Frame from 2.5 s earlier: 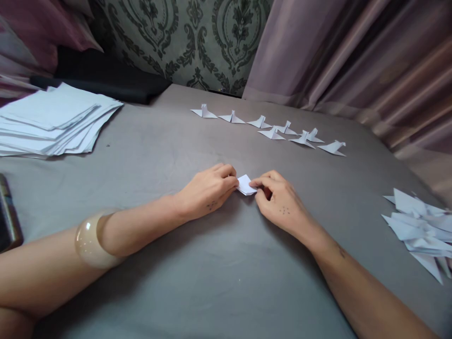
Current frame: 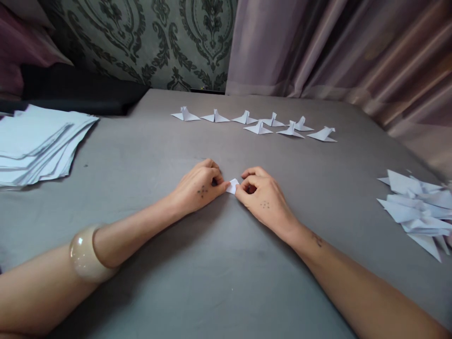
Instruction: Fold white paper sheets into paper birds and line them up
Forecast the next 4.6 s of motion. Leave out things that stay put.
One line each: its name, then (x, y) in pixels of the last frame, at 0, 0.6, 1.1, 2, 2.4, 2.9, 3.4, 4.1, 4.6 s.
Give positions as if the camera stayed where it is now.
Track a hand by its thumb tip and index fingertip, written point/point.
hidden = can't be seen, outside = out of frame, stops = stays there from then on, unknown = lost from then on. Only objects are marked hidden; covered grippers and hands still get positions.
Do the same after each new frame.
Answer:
small folded white paper: (233, 186) (230, 176) (226, 179) (229, 185) (231, 185) (229, 179) (229, 177) (230, 179) (233, 175)
left hand: (229, 184)/(219, 190) (225, 170)/(226, 166) (229, 182)/(230, 178) (232, 186)/(241, 185) (235, 194)/(241, 186) (233, 183)/(236, 180) (234, 182)/(236, 180) (232, 182)/(229, 174) (232, 181)/(226, 185)
right hand: (239, 187)/(244, 198) (241, 185)/(236, 187) (233, 190)/(228, 189) (232, 183)/(242, 193) (232, 183)/(242, 193) (234, 182)/(235, 186) (234, 181)/(240, 181) (235, 182)/(233, 184) (238, 177)/(237, 179)

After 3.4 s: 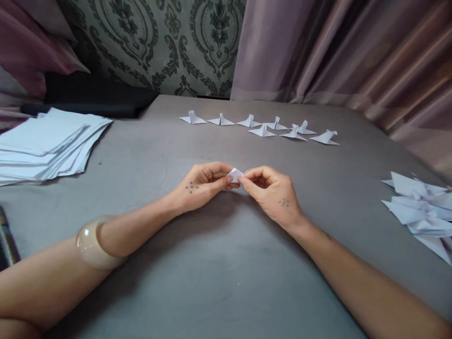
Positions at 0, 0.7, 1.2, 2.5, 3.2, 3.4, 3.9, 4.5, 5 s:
small folded white paper: (235, 175) (237, 177) (239, 173) (236, 179) (239, 184) (240, 184) (239, 177) (236, 170) (234, 178)
left hand: (240, 179)/(242, 178) (239, 179)/(235, 172) (239, 178)/(232, 183) (235, 187)/(229, 196) (232, 189)/(230, 195) (235, 189)/(230, 200) (238, 183)/(226, 188) (229, 164)/(230, 168) (232, 177)/(231, 170)
right hand: (240, 179)/(245, 179) (241, 179)/(239, 182) (244, 175)/(243, 178) (243, 181)/(241, 187) (234, 190)/(244, 202) (237, 190)/(241, 201) (239, 184)/(247, 194) (242, 179)/(237, 181) (241, 179)/(235, 180)

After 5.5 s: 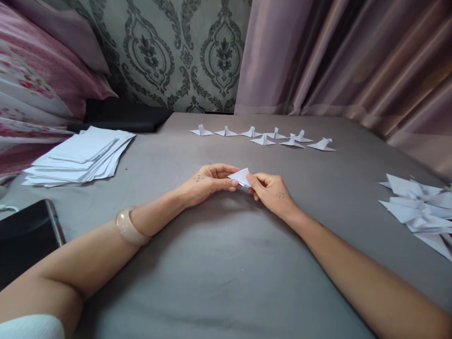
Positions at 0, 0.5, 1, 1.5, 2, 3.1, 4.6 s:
small folded white paper: (241, 177) (240, 179) (240, 178) (240, 179) (241, 175) (232, 180) (238, 175)
left hand: (239, 183)/(241, 174) (239, 183)/(240, 174) (240, 182)/(240, 172) (238, 186)/(241, 169) (239, 178)/(236, 178) (236, 169)/(233, 161) (227, 175)/(221, 167)
right hand: (246, 175)/(245, 187) (244, 178)/(243, 182) (244, 176)/(244, 180) (245, 175)/(245, 177) (240, 179)/(245, 171) (244, 174)/(241, 182) (253, 176)/(257, 168)

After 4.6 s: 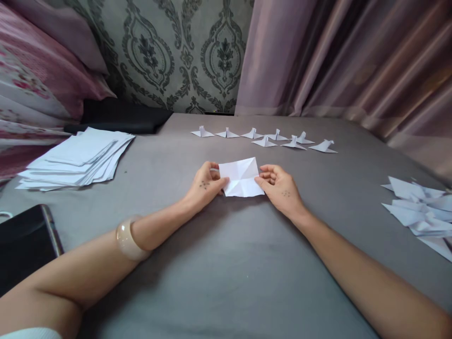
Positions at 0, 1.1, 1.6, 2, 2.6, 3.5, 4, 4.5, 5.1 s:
left hand: (230, 178)/(223, 170) (242, 206)/(238, 197) (241, 197)/(242, 197) (243, 196)/(241, 199) (243, 193)/(240, 197) stops
right hand: (256, 178)/(260, 170) (256, 196)/(251, 190) (262, 196)/(255, 196) (260, 203)/(255, 205) (258, 200)/(258, 204) (260, 198)/(260, 204) (263, 199)/(264, 201) (257, 202)/(245, 202) (255, 209)/(244, 210)

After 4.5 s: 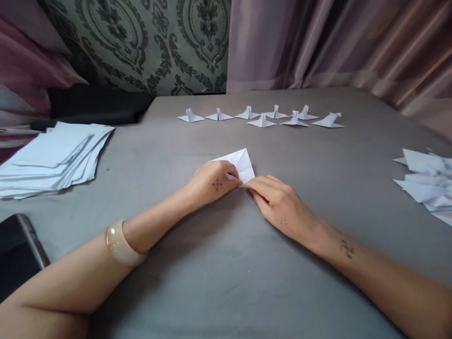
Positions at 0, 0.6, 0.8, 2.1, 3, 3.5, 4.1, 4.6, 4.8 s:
small folded white paper: (237, 167) (238, 170) (238, 170) (242, 170) (242, 169) (242, 171) (240, 154) (239, 177) (240, 174)
left hand: (239, 181)/(237, 184) (240, 181)/(237, 183) (239, 182)/(236, 182) (236, 185)/(243, 188) (228, 187)/(243, 191) (228, 188)/(237, 195) (234, 177)/(232, 155) (239, 197)/(231, 196) (240, 191)/(232, 194)
right hand: (256, 191)/(242, 192) (254, 199)/(242, 201) (255, 199)/(245, 200) (263, 190)/(250, 191) (257, 199)/(248, 188) (263, 192)/(261, 194) (265, 177)/(258, 178) (261, 193)/(259, 194) (262, 192)/(259, 194)

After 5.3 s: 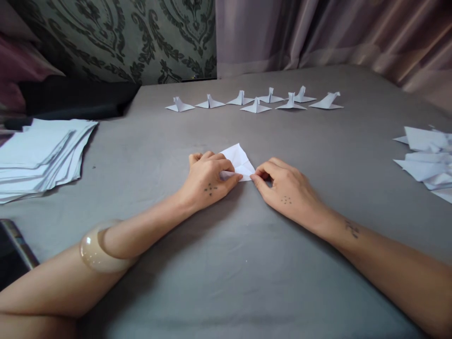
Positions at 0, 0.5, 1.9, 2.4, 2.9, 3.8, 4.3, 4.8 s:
small folded white paper: (237, 163) (238, 164) (239, 163) (239, 163) (240, 163) (238, 162) (236, 153) (238, 159)
left hand: (240, 175)/(231, 181) (240, 176)/(233, 179) (230, 171)/(236, 157) (237, 180)/(240, 181) (236, 186)/(246, 185) (236, 179)/(248, 180) (232, 169)/(241, 147) (239, 181)/(234, 182)
right hand: (257, 177)/(257, 180) (264, 177)/(265, 180) (253, 190)/(244, 188) (257, 186)/(246, 190) (266, 175)/(258, 175) (256, 173)/(256, 168) (265, 170)/(253, 173) (260, 178)/(257, 180)

